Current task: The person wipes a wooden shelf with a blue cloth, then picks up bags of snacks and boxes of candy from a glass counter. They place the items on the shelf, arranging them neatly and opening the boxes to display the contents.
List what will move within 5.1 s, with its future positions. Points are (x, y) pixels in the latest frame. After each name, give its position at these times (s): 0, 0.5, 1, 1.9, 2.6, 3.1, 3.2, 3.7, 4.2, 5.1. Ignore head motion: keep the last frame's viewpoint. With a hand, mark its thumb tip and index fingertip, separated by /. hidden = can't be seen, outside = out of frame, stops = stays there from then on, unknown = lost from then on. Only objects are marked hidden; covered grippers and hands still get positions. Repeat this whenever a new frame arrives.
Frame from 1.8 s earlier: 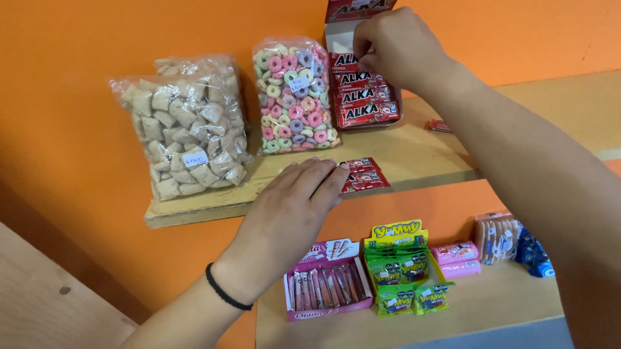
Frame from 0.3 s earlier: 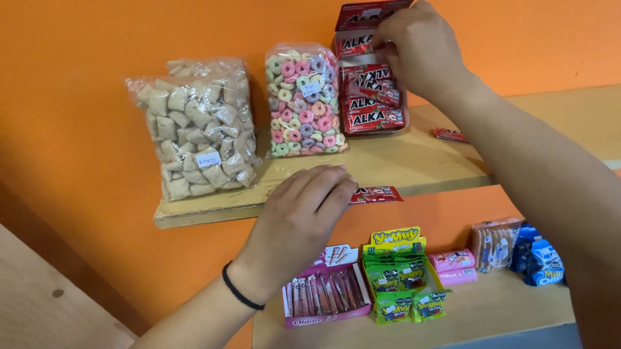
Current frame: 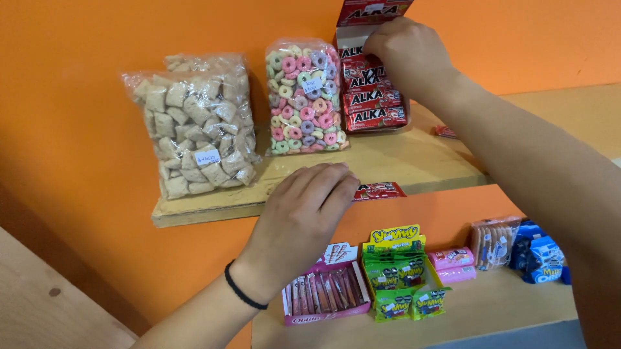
red Alka candy pack: (374, 192) (369, 169) (410, 51) (371, 55) (369, 60) stops
red Alka candy pack: (447, 133) (447, 133) (447, 133) (447, 133) (447, 133) (464, 123) (455, 111) (380, 127) (380, 142) (375, 130)
left hand: (338, 194)/(353, 182) (328, 171)/(340, 159) (349, 174)/(343, 160) (341, 175)/(338, 183) stops
right hand: (387, 56)/(370, 52) (379, 194)/(349, 154) (416, 44)/(416, 45) (392, 42)/(383, 41) (434, 63)/(428, 56) (461, 128)/(456, 117) (444, 123)/(445, 109) (377, 140)/(371, 121) (384, 135)/(375, 110) (396, 134)/(395, 128)

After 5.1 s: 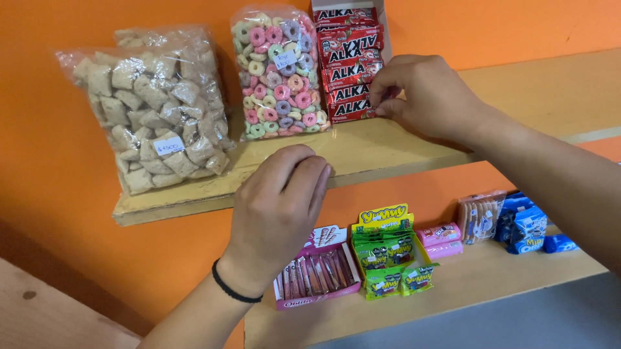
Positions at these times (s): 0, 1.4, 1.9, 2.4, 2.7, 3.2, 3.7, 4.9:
left hand: (320, 162)/(318, 170) (368, 336)/(374, 330) outside outside unknown
right hand: (378, 112)/(377, 106) (524, 342)/(522, 337) unknown

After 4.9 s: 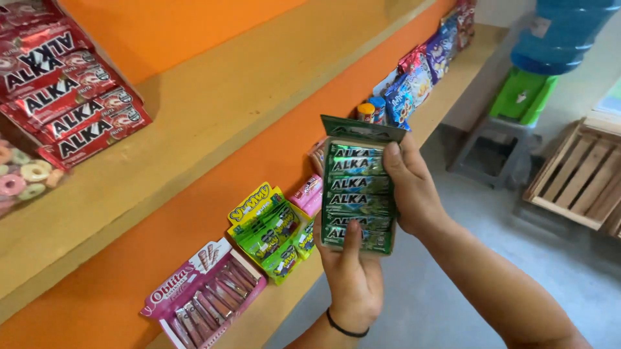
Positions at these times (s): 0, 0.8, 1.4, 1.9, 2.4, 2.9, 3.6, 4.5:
green Alka display box: (360, 192) (362, 162) (371, 175) (366, 178) (338, 189) (319, 197) (303, 195) (294, 204)
green Alka candy pack: (359, 202) (360, 165) (368, 180) (364, 188) (341, 199) (323, 212) (310, 221) (306, 234)
left hand: (353, 224)/(324, 200) (358, 185)/(335, 179) (370, 200)/(345, 197) (348, 216)/(340, 198) (336, 221)/(313, 214) (307, 236)/(294, 221) (297, 236)/(282, 219) (311, 232)/(275, 232)
right hand: (391, 145)/(377, 129) (367, 182)/(359, 167) (373, 191)/(367, 178) (364, 197)/(366, 194) (343, 210)/(338, 201) (331, 221)/(320, 210) (333, 223)/(322, 222) (334, 231)/(334, 222)

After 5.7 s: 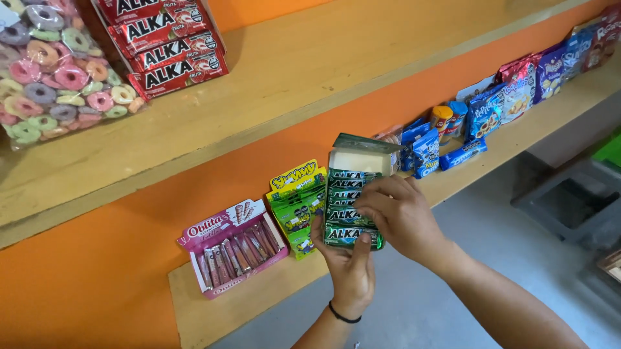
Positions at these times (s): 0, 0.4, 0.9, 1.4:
green Alka display box: (356, 198) (347, 197) (368, 184) (422, 169)
green Alka candy pack: (351, 236) (344, 234) (362, 222) (423, 227)
left hand: (363, 237)/(323, 216) (358, 234)/(316, 216) (372, 232)/(324, 190) (398, 245)/(363, 183)
right hand: (360, 206)/(358, 208) (361, 210)/(357, 201) (408, 156)/(400, 125) (459, 112)/(433, 74)

